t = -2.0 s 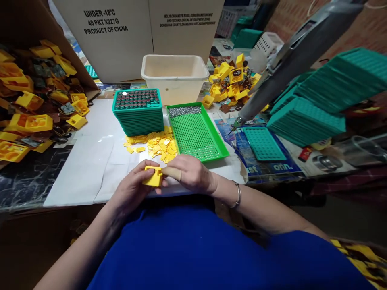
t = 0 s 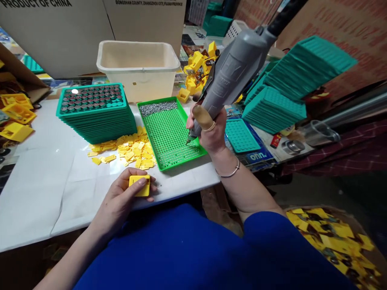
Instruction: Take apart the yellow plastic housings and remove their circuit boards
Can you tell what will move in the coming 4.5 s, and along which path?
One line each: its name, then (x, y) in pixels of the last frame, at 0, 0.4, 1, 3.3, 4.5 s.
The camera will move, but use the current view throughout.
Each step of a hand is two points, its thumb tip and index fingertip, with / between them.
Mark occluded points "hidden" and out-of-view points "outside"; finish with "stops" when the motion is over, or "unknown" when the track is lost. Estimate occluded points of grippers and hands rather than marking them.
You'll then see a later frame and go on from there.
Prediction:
gray electric screwdriver: (230, 77) (244, 57) (196, 90) (184, 83) (184, 83)
yellow plastic housing: hidden hidden hidden (15, 180) (94, 207)
left hand: (149, 179)/(147, 178) (142, 178)/(144, 171) (140, 178)/(143, 171) (23, 188)/(22, 186) (94, 217)/(81, 198)
right hand: (193, 108)/(194, 112) (197, 94)/(194, 99) (131, 144)/(130, 132) unknown

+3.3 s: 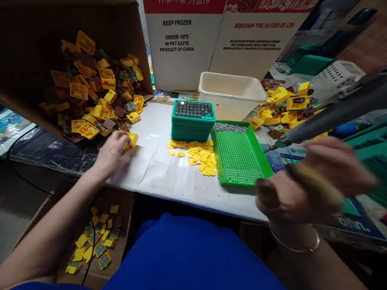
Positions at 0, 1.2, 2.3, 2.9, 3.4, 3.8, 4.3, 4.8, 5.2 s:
yellow plastic housing: (131, 141) (167, 181) (183, 178) (189, 186) (190, 185) (190, 180) (187, 181) (192, 183) (194, 184)
small brown and green circuit board: hidden (165, 163) (191, 163) (202, 172) (212, 189) (206, 189) (199, 187) (193, 186) (194, 185)
left hand: (133, 147)/(131, 146) (163, 188)/(163, 170) (196, 188)/(189, 171) (191, 192)/(193, 177) (200, 189)/(195, 178) (193, 186)/(197, 173) (193, 181)/(192, 174) (192, 182)/(198, 176) (197, 184)/(202, 176)

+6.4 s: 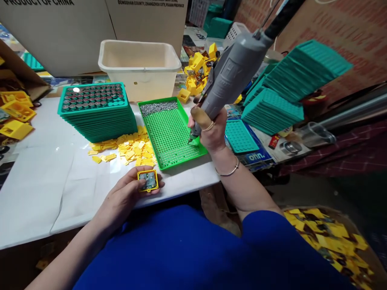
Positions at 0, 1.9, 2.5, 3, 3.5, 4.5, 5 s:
gray electric screwdriver: (230, 78) (212, 55) stops
yellow plastic housing: (148, 180) (107, 190) (116, 189) (108, 193) (106, 197) (104, 191) (107, 190)
left hand: (149, 179)/(154, 169) (103, 184)/(114, 179) (110, 186)/(119, 175) (108, 189)/(113, 178) (108, 208)/(106, 181) (118, 200)/(108, 175) (119, 200)/(109, 176)
right hand: (190, 108)/(191, 111) (124, 148)/(123, 135) (96, 110)/(99, 115) (97, 101)/(97, 106) (87, 99)/(78, 104) (107, 191)/(106, 193) (108, 196)/(110, 197)

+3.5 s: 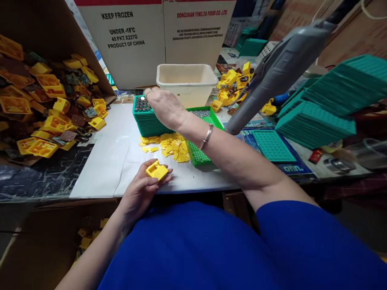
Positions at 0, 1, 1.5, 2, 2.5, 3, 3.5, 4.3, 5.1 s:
gray electric screwdriver: (275, 77) (275, 77) (275, 77) (275, 77) (275, 77) (275, 77) (275, 77) (275, 77) (266, 55)
yellow plastic housing: (157, 172) (155, 168) (156, 168) (159, 170) (149, 178) (151, 174) (161, 175) (165, 173) (183, 173)
small yellow battery cover: hidden hidden hidden hidden hidden (158, 163) (163, 169) (165, 172) (184, 167)
right hand: (155, 101)/(146, 104) (156, 169)/(155, 170) (158, 171)/(157, 174) (161, 170)/(163, 173) (155, 150)/(151, 150) (158, 159)/(153, 156) (168, 172)/(169, 171) (165, 173)/(166, 166) (245, 84)/(255, 61)

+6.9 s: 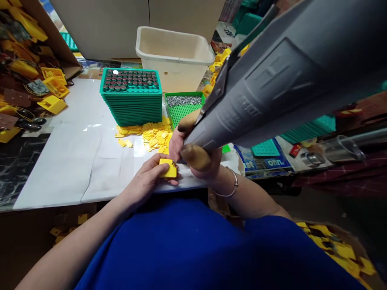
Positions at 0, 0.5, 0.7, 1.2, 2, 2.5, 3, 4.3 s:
gray electric screwdriver: (291, 103) (272, 132) (261, 103) (273, 94) (260, 79) stops
yellow plastic housing: (168, 168) (123, 204) hidden hidden hidden hidden hidden hidden
yellow plastic housing: (53, 105) (53, 105) (53, 105) (46, 100) (85, 184) (105, 178) (113, 181) (131, 179)
small brown and green circuit board: hidden hidden hidden hidden (113, 186) (125, 166) (130, 168) (143, 159)
left hand: (172, 165)/(174, 162) (134, 190)/(140, 193) (61, 172)/(67, 174) (57, 110)/(65, 108) (66, 192)/(84, 172) (111, 186)/(106, 165) (119, 190)/(115, 177) (144, 183)/(138, 167)

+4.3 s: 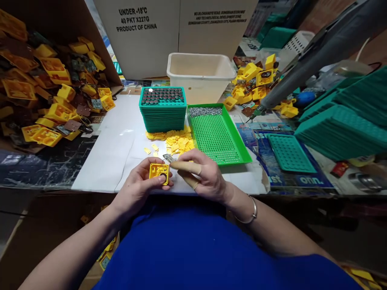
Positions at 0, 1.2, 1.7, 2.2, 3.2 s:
yellow plastic housing: (159, 174) (159, 170) (159, 171) (164, 173) (177, 171)
small brown and green circuit board: (169, 159) (167, 184) (169, 180) (167, 174) (174, 172)
left hand: (169, 178)/(164, 165) (163, 171)/(164, 160) (167, 173)/(168, 163) (161, 174)/(171, 163) (177, 168)/(180, 163)
right hand: (180, 172)/(169, 168) (177, 188)/(165, 183) (173, 181)/(165, 175) (167, 174)/(160, 165) unknown

